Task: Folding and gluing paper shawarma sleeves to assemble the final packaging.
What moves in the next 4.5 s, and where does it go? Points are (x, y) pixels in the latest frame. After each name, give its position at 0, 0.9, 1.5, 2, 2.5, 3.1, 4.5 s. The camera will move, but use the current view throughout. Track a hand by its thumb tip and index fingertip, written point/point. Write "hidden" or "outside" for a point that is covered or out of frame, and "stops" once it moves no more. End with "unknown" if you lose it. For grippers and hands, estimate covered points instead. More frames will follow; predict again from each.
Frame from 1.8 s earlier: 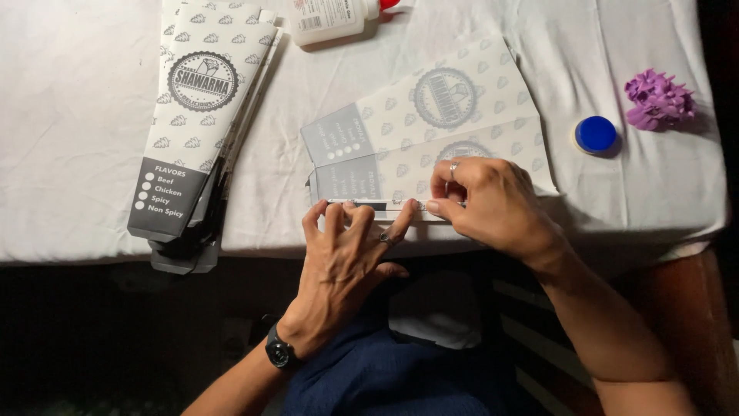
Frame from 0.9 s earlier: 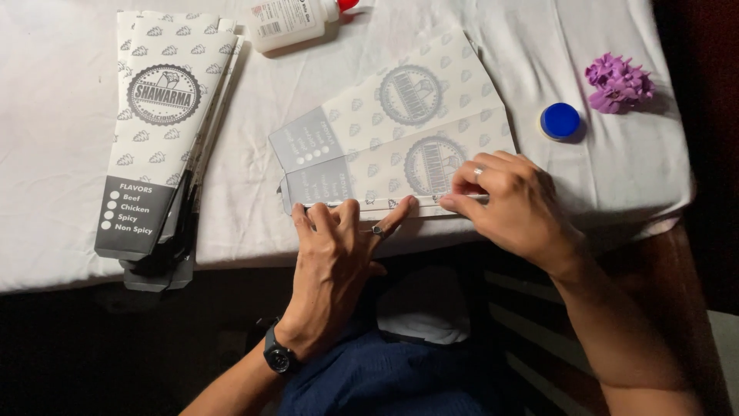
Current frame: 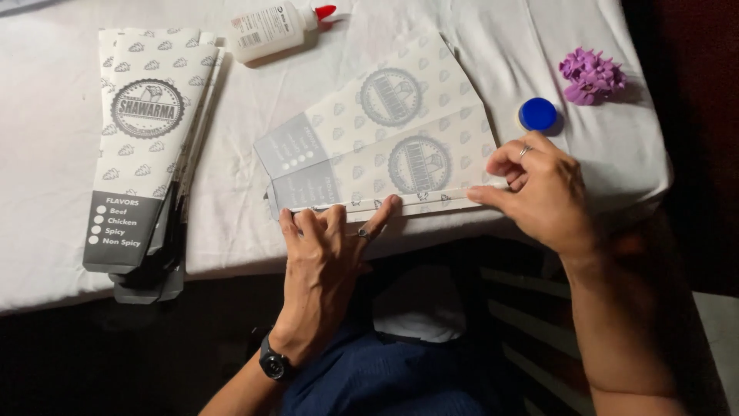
small jar with blue lid: (537, 114) (409, 208) (474, 195) (494, 191) (497, 195) (345, 209) (350, 208)
printed paper shawarma sleeve: (376, 139) (377, 137) (375, 141) (372, 139) (369, 143) (366, 144) (355, 153)
left hand: (369, 271)/(396, 197) (368, 262)/(393, 196) (339, 238)/(393, 195) (330, 240)/(393, 196) (328, 240)/(392, 195) (360, 232)/(335, 204) (361, 215)/(352, 208)
right hand: (469, 194)/(491, 173) (402, 226)/(399, 206) (459, 206)/(458, 188) (479, 201)/(483, 186) (483, 209)/(487, 189) (336, 223)/(325, 196) (397, 220)/(393, 207)

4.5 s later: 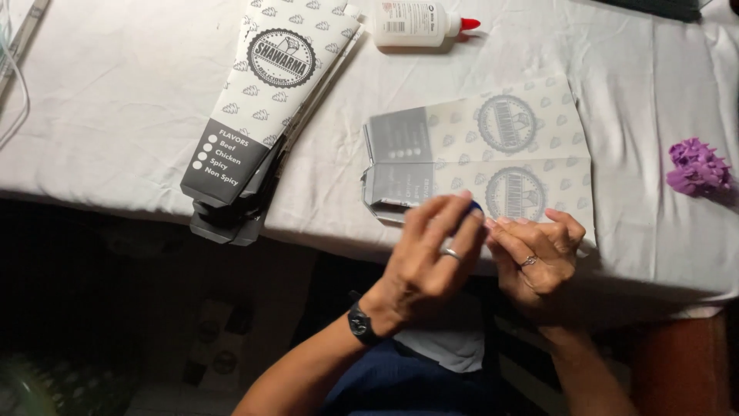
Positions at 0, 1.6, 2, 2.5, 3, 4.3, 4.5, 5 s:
small jar with blue lid: (472, 210) (330, 186) stops
printed paper shawarma sleeve: (479, 161) (483, 158) (482, 159) (481, 153) (480, 154) (584, 76) (494, 147) (473, 152)
left hand: (479, 220)/(475, 211) (317, 277)/(331, 265) (331, 223)/(337, 220) unknown
right hand: (484, 236)/(485, 223) (482, 233)/(484, 220) (481, 233)/(484, 220) (482, 229)/(486, 216) (482, 231)/(486, 216) (624, 165)/(601, 192) (489, 189)/(505, 223) (486, 85)/(480, 81)

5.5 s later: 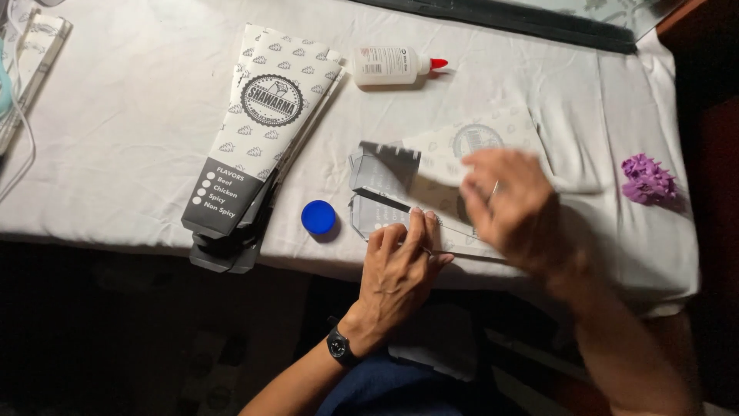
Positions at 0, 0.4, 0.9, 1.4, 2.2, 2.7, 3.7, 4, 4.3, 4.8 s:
small jar with blue lid: (318, 217) (318, 217) (318, 217) (318, 217) (318, 217) (318, 217) (354, 161) (506, 173) (469, 167) (572, 169)
printed paper shawarma sleeve: (445, 185) (458, 196) (469, 199) (470, 193) (469, 190) (473, 192) (486, 183) (466, 196) stops
left hand: (454, 255)/(432, 215) (423, 230)/(423, 220) (394, 202)/(395, 210) (393, 193)/(394, 209) (410, 212)/(408, 214) (468, 279)/(452, 219) (437, 274)/(456, 222) (423, 254)/(448, 217) (431, 253)/(456, 219) (441, 270)/(452, 216)
right hand: (462, 179)/(469, 181) (447, 220)/(451, 223) (485, 234)/(485, 236) (539, 234)/(537, 235) (542, 234)/(520, 232) (493, 225)/(475, 221) (361, 175)/(349, 161) (505, 193)/(495, 170) (469, 188)/(457, 167) (549, 182)/(548, 163)

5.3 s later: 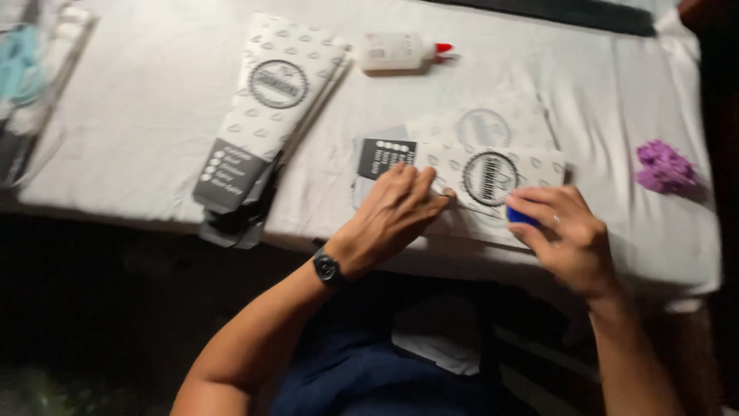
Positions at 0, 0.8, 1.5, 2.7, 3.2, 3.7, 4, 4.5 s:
small jar with blue lid: (521, 215) (600, 227) hidden (567, 237) stops
printed paper shawarma sleeve: (464, 176) (247, 114) (249, 127) (249, 127) (249, 127) (249, 127) (249, 127) (253, 110)
stack of flat unfolded sleeve sheets: (464, 129) (464, 129) (462, 171) (361, 125) (134, 98) outside (0, 98) outside
stack of folded shawarma sleeves: (266, 122) (266, 122) (266, 122) (266, 122) (266, 122) (266, 122) (266, 122) (270, 107)
left hand: (427, 201)/(446, 193) (210, 131)/(214, 130) (386, 193)/(359, 180) (300, 196)/(283, 179) (82, 207)/(40, 195) outside outside (291, 182)/(209, 108)
right hand: (521, 220)/(525, 197) (582, 222)/(592, 198) (538, 175)/(568, 165) unknown

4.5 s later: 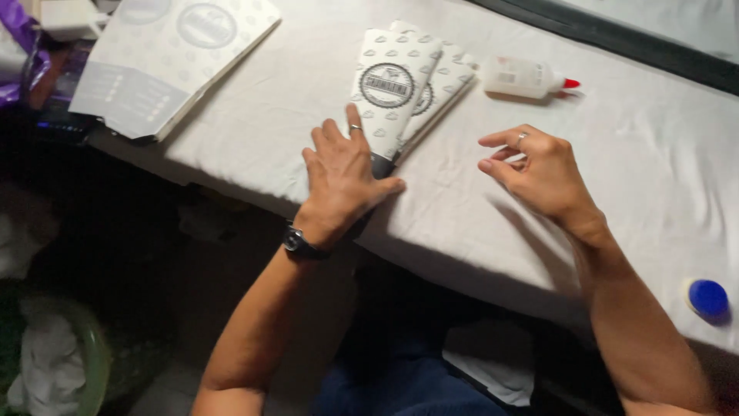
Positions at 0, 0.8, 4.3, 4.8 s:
small jar with blue lid: (706, 298) outside hidden hidden
printed paper shawarma sleeve: (383, 113) (393, 117) (527, 124) (527, 124)
stack of folded shawarma sleeves: (416, 116) (445, 136) (487, 219) (489, 220)
left hand: (401, 188)/(345, 104) (382, 199)/(361, 113) unknown
right hand: (483, 164)/(483, 139) (719, 304)/(738, 286) unknown

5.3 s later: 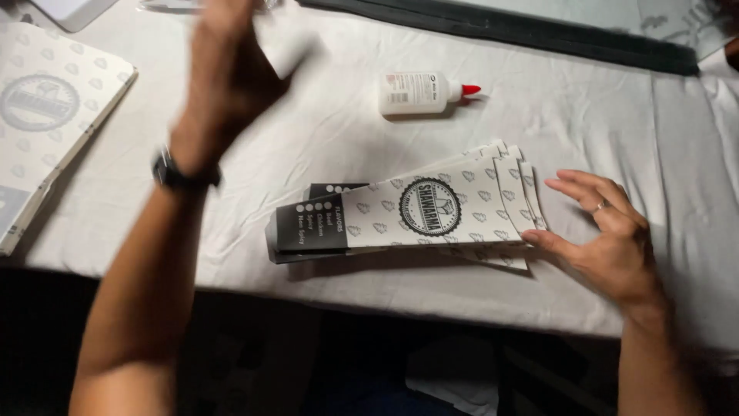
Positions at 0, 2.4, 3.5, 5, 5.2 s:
printed paper shawarma sleeve: (402, 210) (402, 210) (431, 215) (462, 304) (459, 302)
stack of folded shawarma sleeves: (416, 239) (417, 199) (409, 153) stops
right hand: (526, 238)/(549, 184) (534, 222)/(551, 195) (587, 240)/(590, 234) (465, 280)/(469, 271) (468, 270)/(474, 264)

